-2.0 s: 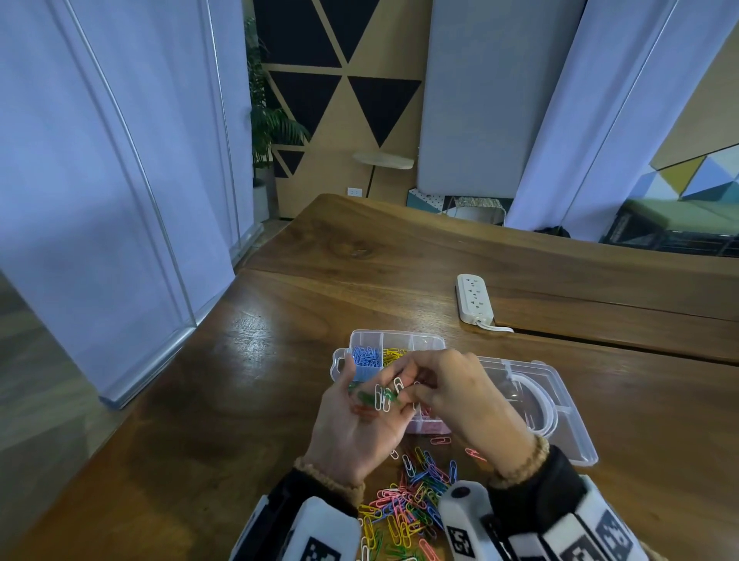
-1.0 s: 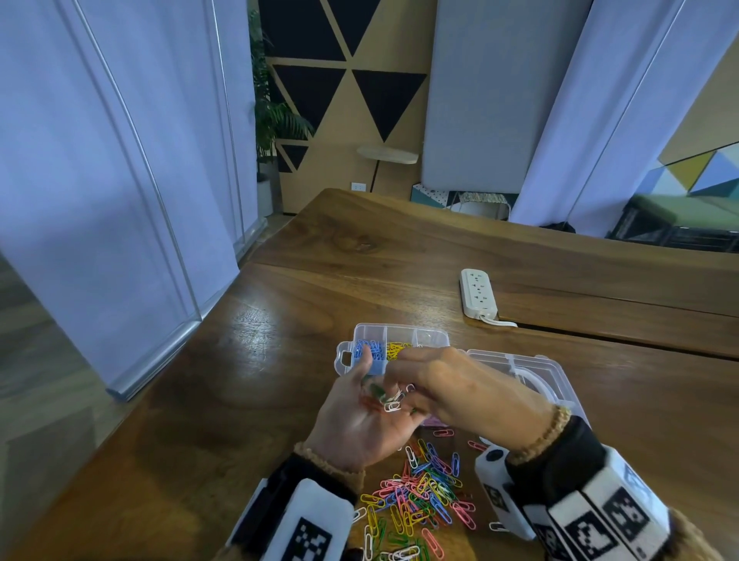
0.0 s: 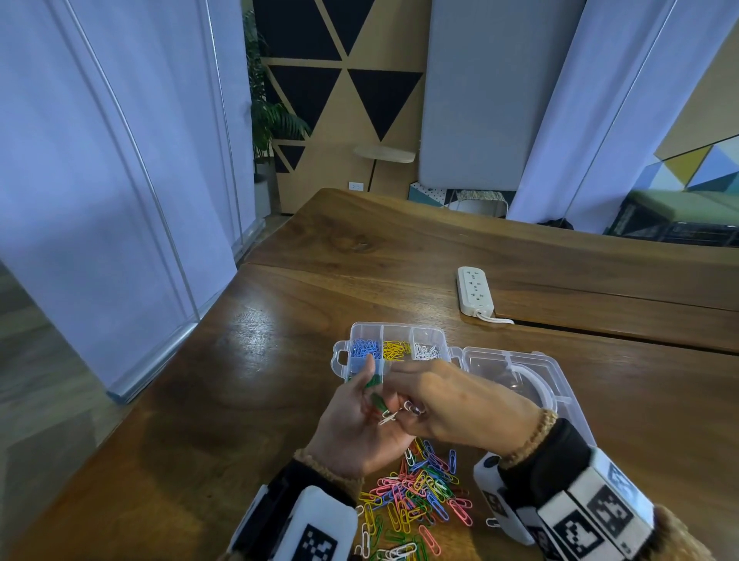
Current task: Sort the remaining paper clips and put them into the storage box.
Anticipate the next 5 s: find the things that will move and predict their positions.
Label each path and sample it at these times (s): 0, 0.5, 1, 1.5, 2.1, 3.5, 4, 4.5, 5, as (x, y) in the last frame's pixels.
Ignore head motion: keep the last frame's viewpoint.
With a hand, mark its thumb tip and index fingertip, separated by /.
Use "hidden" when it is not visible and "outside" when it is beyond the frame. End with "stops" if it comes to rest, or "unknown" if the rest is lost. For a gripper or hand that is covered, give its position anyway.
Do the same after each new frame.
white paper clips: (391, 415) (409, 369) (430, 332) (433, 336) hidden hidden hidden hidden hidden
green paper clips: (379, 404) (385, 401) (384, 401) (342, 401) (365, 387) hidden hidden hidden hidden
red-orange paper clips: (367, 407) (367, 410) (359, 411) (316, 413) (335, 400) hidden hidden hidden hidden
pile of mixed colored paper clips: (411, 495) (411, 495) (411, 495) (411, 495) (411, 495) (411, 495) (411, 495) (411, 495) (413, 516)
left hand: (379, 352)/(433, 389) (377, 352)/(432, 373) (358, 359)/(419, 382) (322, 359)/(379, 376) (332, 344)/(399, 367) unknown
right hand: (396, 410)/(384, 406) (393, 385)/(393, 372) (431, 341)/(428, 332) (435, 328)/(431, 329) (397, 350)/(388, 346) (362, 347)/(358, 347) (347, 388)/(343, 381) (408, 352)/(410, 350) (414, 496)/(429, 434)

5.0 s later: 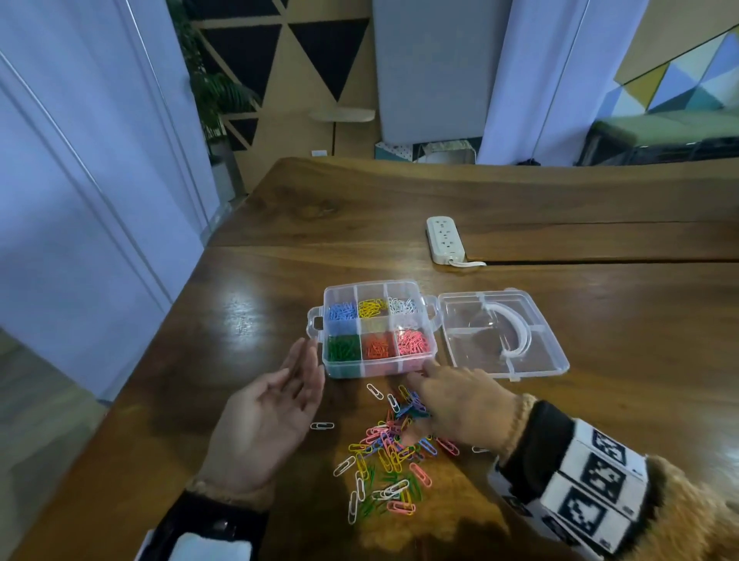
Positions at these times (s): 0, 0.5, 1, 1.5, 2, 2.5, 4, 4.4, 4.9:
handful of pink, blue and green paper clips: hidden hidden (411, 370) (372, 371) (375, 382) (383, 385) (318, 390) (320, 374) (349, 357)
yellow paper clips: hidden hidden hidden hidden (372, 404) (382, 407) (383, 283) hidden hidden
blue paper clips: hidden hidden hidden hidden (378, 374) (387, 378) (320, 384) (323, 368) (352, 352)
left hand: (291, 382)/(310, 336) (315, 372)/(332, 330) (319, 350)/(359, 327) (369, 346)/(397, 341) (380, 339)/(418, 333) (367, 329)/(417, 333) (320, 351)/(354, 342) (303, 338)/(351, 333) (316, 305)/(371, 306)
right hand: (400, 439)/(410, 381) (401, 442)/(375, 400) (401, 386)/(402, 372) (376, 364)/(371, 353) (411, 352)/(393, 342) (390, 369)/(385, 369) (388, 285)/(385, 286) (391, 286)/(386, 286) (351, 337)/(340, 330)

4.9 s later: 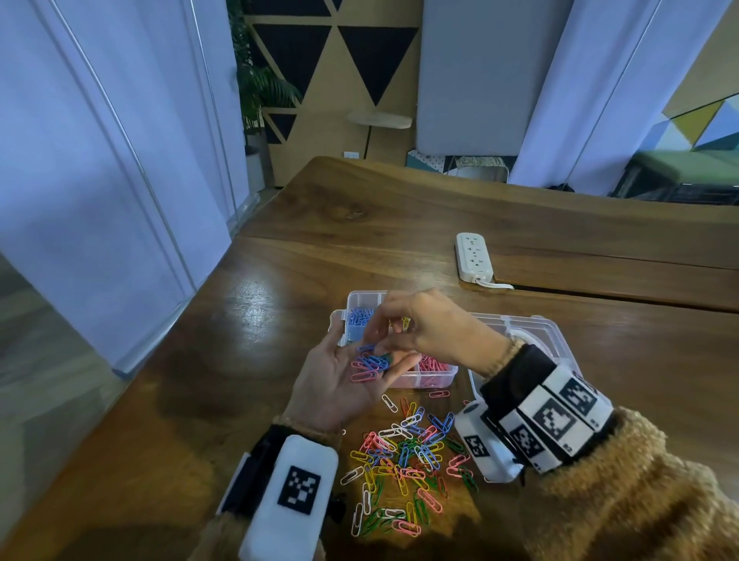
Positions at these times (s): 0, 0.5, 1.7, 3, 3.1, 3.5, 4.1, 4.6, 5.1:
handful of pink, blue and green paper clips: (369, 365) (375, 372) (393, 384) (404, 399) (404, 399) (391, 404) (321, 406) (313, 374) (354, 358)
blue paper clips: (373, 361) (379, 367) (412, 343) (428, 384) (421, 381) (423, 362) (408, 301) hidden hidden
left hand: (344, 309)/(397, 316) (363, 318)/(416, 339) (390, 334)/(439, 344) (417, 362)/(457, 379) (414, 360)/(460, 375) (399, 360)/(442, 371) (348, 368)/(378, 369) (300, 329)/(357, 340) (333, 308)/(392, 328)
right hand: (375, 346)/(366, 337) (390, 353)/(391, 342) (403, 352)/(403, 350) (424, 391)/(421, 390) (427, 387)/(424, 387) (426, 368)/(420, 365) (408, 302)/(407, 304) (386, 297)/(375, 305) (374, 334)/(367, 330)

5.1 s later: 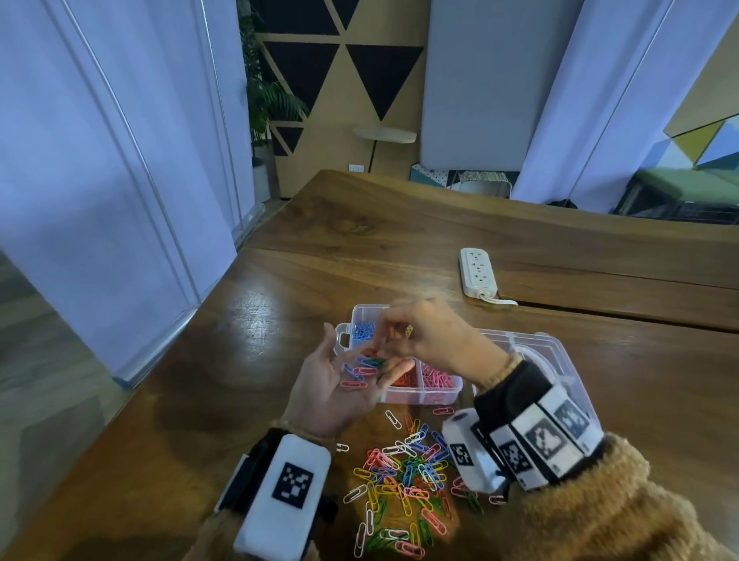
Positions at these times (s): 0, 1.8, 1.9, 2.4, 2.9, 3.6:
handful of pink, blue and green paper clips: (359, 372) (320, 373) (322, 371) (341, 374) (332, 372) (345, 383)
left hand: (339, 322)/(397, 343) (295, 332)/(341, 335) (288, 326)/(344, 324) (282, 324)/(348, 325) (311, 324)/(368, 326) (318, 327)/(380, 334)
right hand: (380, 349)/(373, 345) (370, 305)/(367, 309) (373, 302)/(368, 308) (355, 335)/(344, 326) (400, 329)/(397, 330) (362, 355)/(352, 347)

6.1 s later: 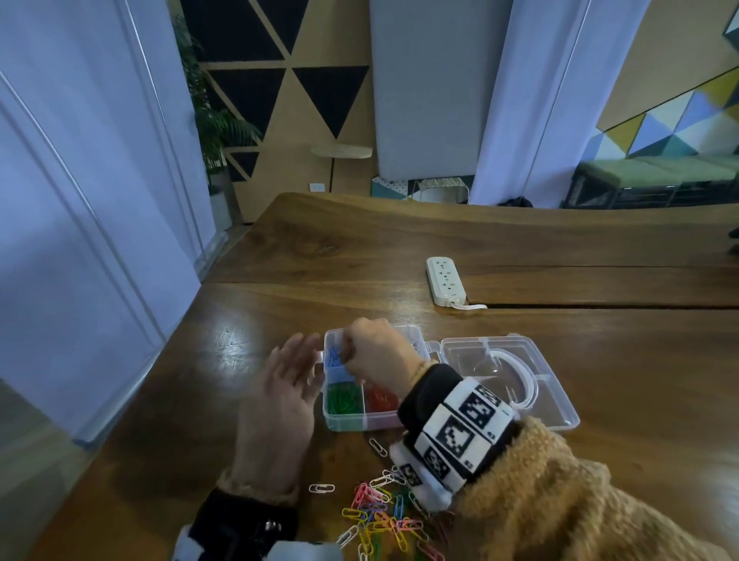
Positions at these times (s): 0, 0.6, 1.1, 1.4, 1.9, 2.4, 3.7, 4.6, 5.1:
pile of mixed colored paper clips: (383, 518) (383, 518) (397, 516) (398, 536) (403, 505) stops
handful of blue, white and pink paper clips: hidden hidden hidden (399, 486) (401, 436) (401, 430) (388, 451) (384, 441) (380, 444)
left hand: (249, 388)/(276, 366) (365, 485)/(364, 438) (355, 523)/(382, 419) (393, 491)/(394, 459) (385, 429)/(392, 425) (416, 398)/(429, 402) (392, 395)/(440, 418) (378, 378)/(438, 398) (365, 377)/(435, 398)
right hand: (347, 358)/(344, 354) (455, 489)/(442, 422) (451, 512)/(407, 419) (413, 500)/(396, 469) (421, 454)/(420, 446) (402, 412)/(395, 408) (434, 408)/(418, 402) (459, 369)/(446, 377) (278, 554)/outside

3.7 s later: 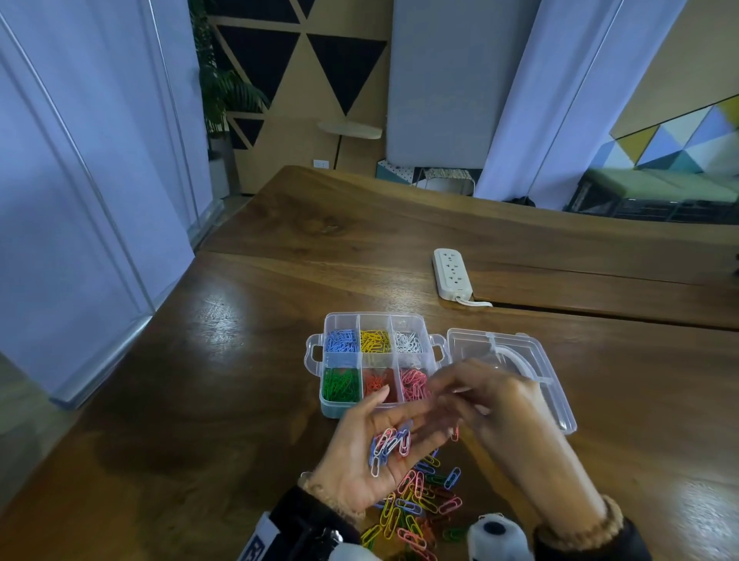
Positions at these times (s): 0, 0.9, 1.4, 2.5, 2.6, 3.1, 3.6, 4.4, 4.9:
handful of blue, white and pink paper clips: (389, 445) (385, 435) (379, 437) (286, 403) (290, 401) (329, 405) (353, 416) (357, 422) (358, 428)
left hand: (397, 388)/(446, 416) (383, 369)/(445, 396) (369, 366)/(439, 394) (301, 358)/(338, 351) (306, 345)/(341, 351) (309, 346)/(371, 360) (315, 351)/(390, 346) (353, 359)/(405, 389) (348, 352)/(411, 370)
right hand: (442, 406)/(426, 398) (475, 369)/(461, 376) (264, 539)/(254, 552) (384, 362)/(379, 363) (385, 371)/(378, 371) (377, 360)/(362, 361) (370, 411)/(361, 381) (390, 400)/(382, 393) (374, 397)/(362, 397)

